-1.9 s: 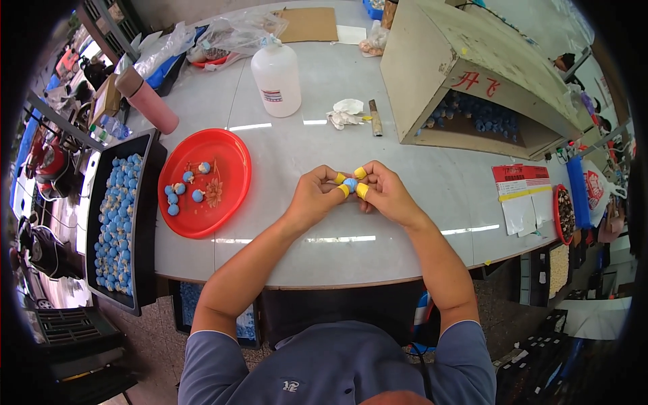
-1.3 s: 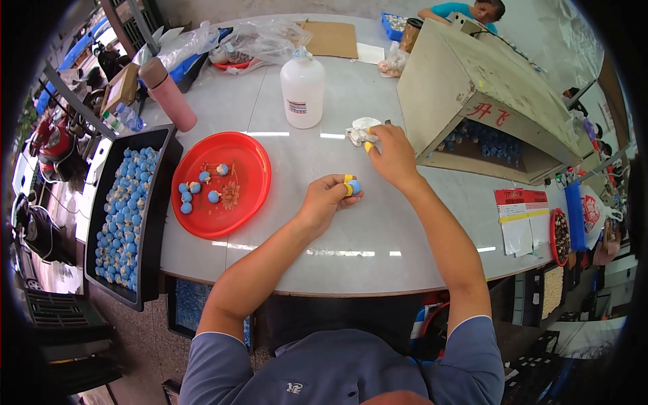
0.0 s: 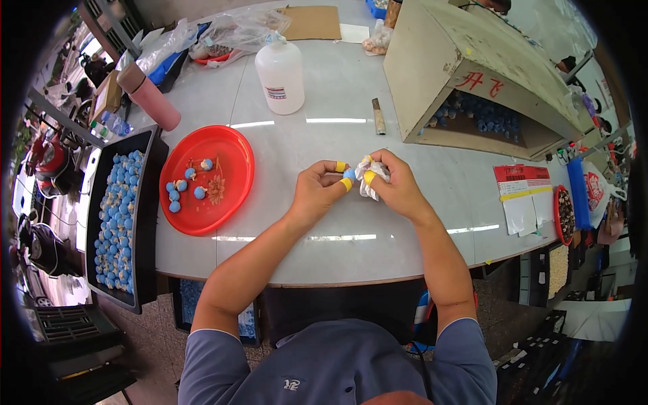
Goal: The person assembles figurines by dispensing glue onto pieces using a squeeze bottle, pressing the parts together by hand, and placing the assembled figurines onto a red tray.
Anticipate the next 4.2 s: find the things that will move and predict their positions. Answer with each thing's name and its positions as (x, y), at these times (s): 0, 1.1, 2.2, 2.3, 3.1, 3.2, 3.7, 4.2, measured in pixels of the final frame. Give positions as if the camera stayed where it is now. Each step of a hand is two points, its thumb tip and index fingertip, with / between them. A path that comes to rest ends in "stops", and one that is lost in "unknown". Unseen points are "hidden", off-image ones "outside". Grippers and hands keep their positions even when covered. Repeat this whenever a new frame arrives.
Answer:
blue-haired figurine head: (350, 175) (343, 167) (358, 179) (358, 178) (343, 162) (340, 160) (286, 146) (207, 183)
crumpled white tissue: (371, 176) (374, 173) (379, 149) (379, 155) (378, 121) stops
left hand: (348, 180)/(345, 169) (341, 172)/(341, 160) (352, 178)/(360, 172) (351, 176)/(360, 171) (336, 161)/(344, 157) (333, 159)/(340, 155) (289, 143)/(279, 135) (281, 168)/(268, 142)
right hand: (368, 173)/(366, 166) (371, 178)/(372, 167) (390, 145)/(399, 123) (391, 149)/(395, 128) (394, 136)/(404, 118) (396, 140)/(399, 130) (383, 159)/(379, 152) (405, 138)/(407, 129)

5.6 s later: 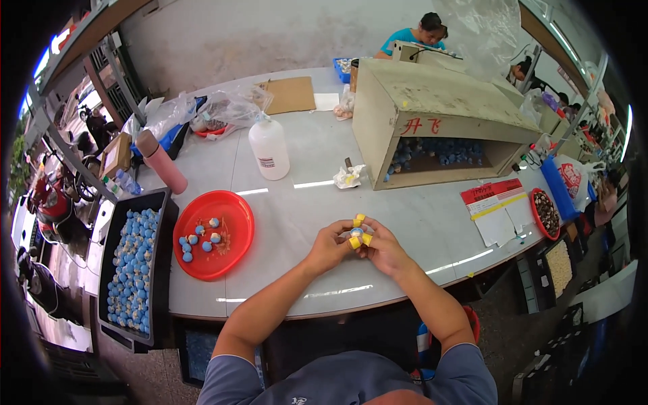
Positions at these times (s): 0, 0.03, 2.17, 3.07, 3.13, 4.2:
blue-haired figurine head: (356, 233) (356, 234) (341, 248) (347, 258) stops
small glue squeeze bottle: hidden hidden (379, 247) (368, 263) (368, 264) (364, 268)
left hand: (363, 238)/(364, 221) (363, 239)/(364, 223) (341, 250)/(343, 243) (345, 260)/(349, 254) (345, 259)/(349, 254) (341, 258)/(344, 250)
right hand: (364, 233)/(359, 218) (364, 233)/(359, 218) (369, 250)/(373, 236) (359, 262)/(363, 252) (358, 263)/(363, 253) (354, 265)/(361, 258)

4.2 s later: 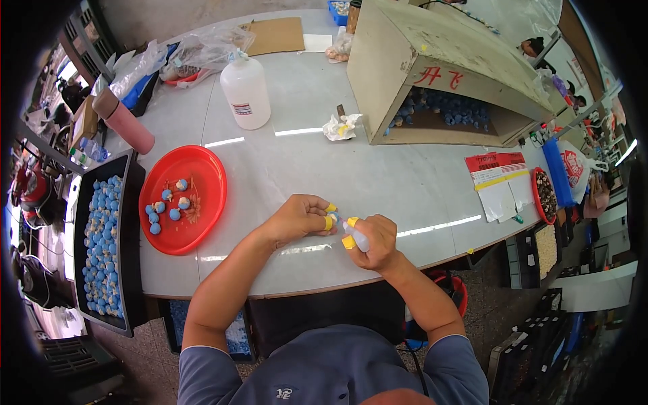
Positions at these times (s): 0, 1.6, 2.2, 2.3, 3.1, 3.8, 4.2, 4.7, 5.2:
blue-haired figurine head: (332, 219) (330, 210) (326, 208) (325, 208) (330, 210) (321, 185) (330, 184) (334, 189) (335, 191)
small glue squeeze bottle: (357, 237) (445, 215) (513, 220) (514, 221) hidden hidden hidden hidden hidden
left hand: (331, 222)/(334, 211) (327, 212)/(331, 202) (322, 212)/(328, 201) (321, 212)/(326, 202) (327, 211)/(328, 202) (323, 188)/(320, 180) (319, 183)/(324, 180) (325, 191)/(332, 182) (330, 193)/(334, 185)
right hand: (346, 232)/(356, 225) (437, 216)/(445, 206) (508, 219)/(516, 219) (510, 220)/(520, 221) (447, 124)/(452, 112) (334, 186)/(330, 174) (342, 181)/(337, 169) (343, 188)/(341, 176) (348, 193)/(343, 180)

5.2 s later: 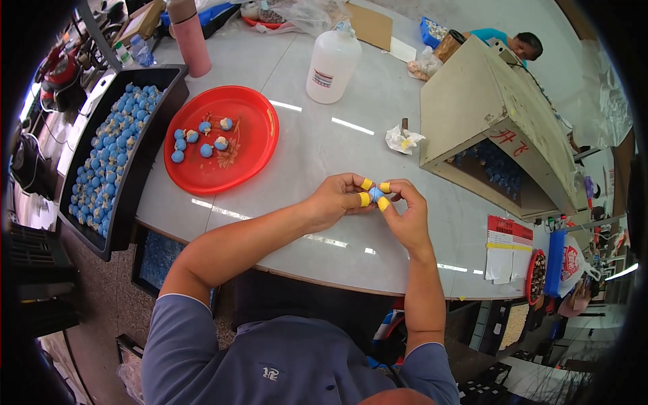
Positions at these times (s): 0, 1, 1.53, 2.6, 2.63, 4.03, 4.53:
blue-haired figurine head: (375, 195) (371, 199) (369, 203) (368, 189) stops
blue figurine hair piece: (377, 193) (372, 196) hidden (368, 188) stops
left hand: (370, 195)/(375, 188) (367, 190)/(367, 198) (367, 195)/(367, 200) (362, 183)/(362, 179) stops
right hand: (386, 202)/(387, 188) (378, 187)/(374, 200) (376, 192)/(378, 206) (379, 190)/(374, 185) (378, 190)/(373, 185) (372, 193)/(368, 189) (374, 194)/(367, 190)

